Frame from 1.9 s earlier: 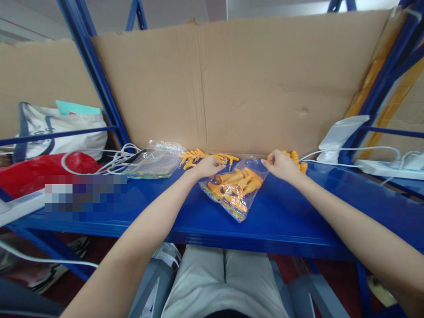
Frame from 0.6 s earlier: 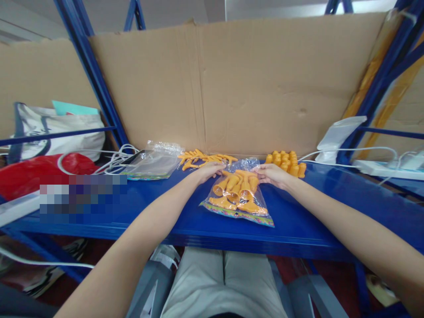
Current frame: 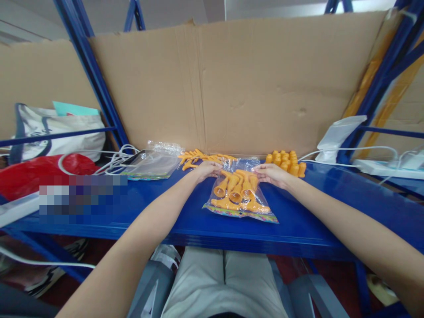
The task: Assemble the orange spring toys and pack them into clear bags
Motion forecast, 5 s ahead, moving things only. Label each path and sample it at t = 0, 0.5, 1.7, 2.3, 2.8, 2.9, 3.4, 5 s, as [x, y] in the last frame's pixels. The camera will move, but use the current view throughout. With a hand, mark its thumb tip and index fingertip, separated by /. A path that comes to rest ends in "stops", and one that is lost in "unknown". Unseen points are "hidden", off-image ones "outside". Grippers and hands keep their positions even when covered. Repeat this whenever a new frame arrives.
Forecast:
left hand: [226, 168]/[221, 169] [222, 173]/[224, 168] [217, 173]/[221, 174] [228, 174]/[224, 169] [225, 175]/[225, 169] [226, 173]/[226, 167] [229, 166]/[229, 157] [217, 161]/[216, 156]
right hand: [252, 171]/[253, 170] [254, 173]/[249, 168] [259, 172]/[256, 175] [247, 172]/[255, 172] [234, 172]/[241, 174] [234, 174]/[237, 175] [237, 172]/[234, 177] unknown

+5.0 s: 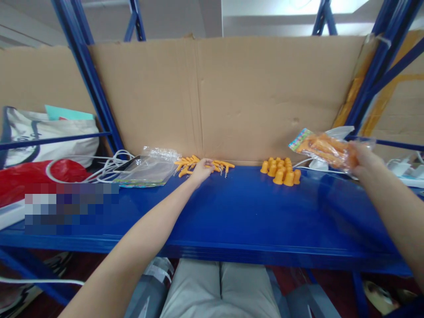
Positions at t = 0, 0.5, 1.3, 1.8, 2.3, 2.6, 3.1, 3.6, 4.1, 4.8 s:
orange T-handle corkscrew: [227, 166] [227, 166] [227, 166] [227, 166] [227, 166] [227, 166] [227, 166] [227, 166] [232, 173] [233, 173]
orange bell-shaped cap: [278, 178] [278, 178] [278, 178] [278, 178] [278, 178] [278, 178] [274, 179] [267, 178] [260, 178] [256, 175]
left hand: [214, 168]/[213, 162] [216, 169]/[213, 164] [215, 170]/[214, 165] [216, 180]/[219, 178] [221, 180]/[222, 175] [226, 182]/[228, 177] [230, 183]/[232, 181] [234, 185]/[238, 182] [236, 185]/[239, 177] [231, 180]/[236, 175]

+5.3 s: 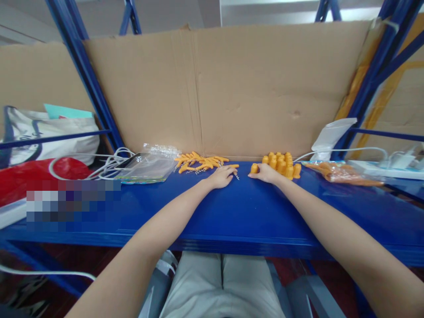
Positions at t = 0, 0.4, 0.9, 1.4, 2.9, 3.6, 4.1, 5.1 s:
orange T-handle corkscrew: [233, 169] [232, 175] [224, 175] [223, 174] [225, 170] stops
orange bell-shaped cap: [254, 170] [250, 170] [251, 170] [250, 174] [244, 170] stops
left hand: [231, 176]/[237, 173] [236, 178]/[234, 176] [227, 176]/[223, 174] [222, 177]/[221, 176] stops
right hand: [249, 175]/[254, 174] [247, 176]/[249, 176] [253, 173]/[250, 170] [254, 175]/[248, 171] [247, 173]/[244, 166] [247, 170]/[245, 168] [246, 162]/[248, 174] [244, 169]/[247, 173]

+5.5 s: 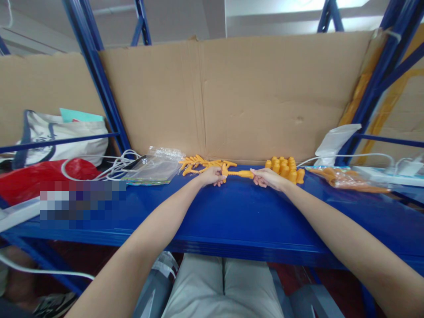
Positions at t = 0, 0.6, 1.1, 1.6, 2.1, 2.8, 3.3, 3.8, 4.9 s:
orange T-handle corkscrew: [227, 172] [227, 173] [227, 173] [227, 172] [228, 172] [227, 171] [237, 167] [242, 169] [241, 166]
left hand: [228, 178]/[225, 178] [227, 178]/[225, 178] [228, 178]/[226, 178] [228, 178]/[226, 178] [227, 177]/[226, 178] [227, 177]/[225, 179] [215, 171]/[218, 166] [216, 175]/[219, 172] [217, 166]/[218, 165]
right hand: [247, 168]/[253, 179] [246, 170]/[249, 177] [247, 168]/[249, 175] [246, 166]/[250, 178] [246, 165]/[249, 178] [247, 172]/[248, 172] [249, 173]/[256, 180] [249, 171]/[255, 175] [250, 179]/[248, 175]

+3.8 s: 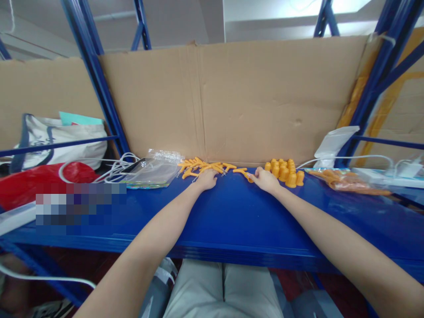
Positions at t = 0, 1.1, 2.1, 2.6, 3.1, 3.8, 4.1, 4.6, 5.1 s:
orange T-handle corkscrew: [216, 170] [216, 169] [231, 183] stops
orange bell-shaped cap: [291, 180] [291, 180] [291, 181] [291, 181] [276, 180] [256, 178] stops
left hand: [215, 178]/[219, 174] [217, 169]/[217, 167] [229, 179]/[230, 180] [226, 180]/[226, 183] stops
right hand: [249, 173]/[255, 177] [249, 182]/[247, 178] [264, 169]/[264, 169] [287, 172]/[288, 169] unknown

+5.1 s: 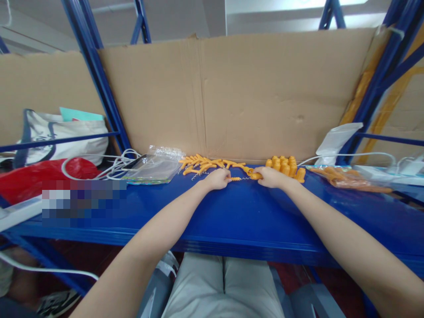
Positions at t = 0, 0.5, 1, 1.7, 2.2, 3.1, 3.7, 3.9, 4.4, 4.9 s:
orange bell-shaped cap: [256, 177] [248, 179] [248, 178] [246, 172] [246, 173] [250, 174] [252, 173] [253, 175] [249, 173] [249, 174]
left hand: [229, 179]/[229, 181] [230, 180]/[230, 181] [231, 177]/[231, 177] [229, 174]/[228, 170] [230, 175]/[229, 170] [236, 176]/[234, 174] [236, 174]/[236, 172] [236, 175]/[237, 172] [235, 176]/[233, 173] [233, 176]/[232, 174]
right hand: [261, 179]/[250, 176] [249, 181]/[242, 179] [246, 181]/[241, 175] [247, 176]/[249, 172] [248, 174]/[248, 173] [251, 165]/[252, 175] [253, 164]/[256, 175] [249, 168]/[253, 180] [252, 174]/[251, 172] [248, 167]/[253, 179]

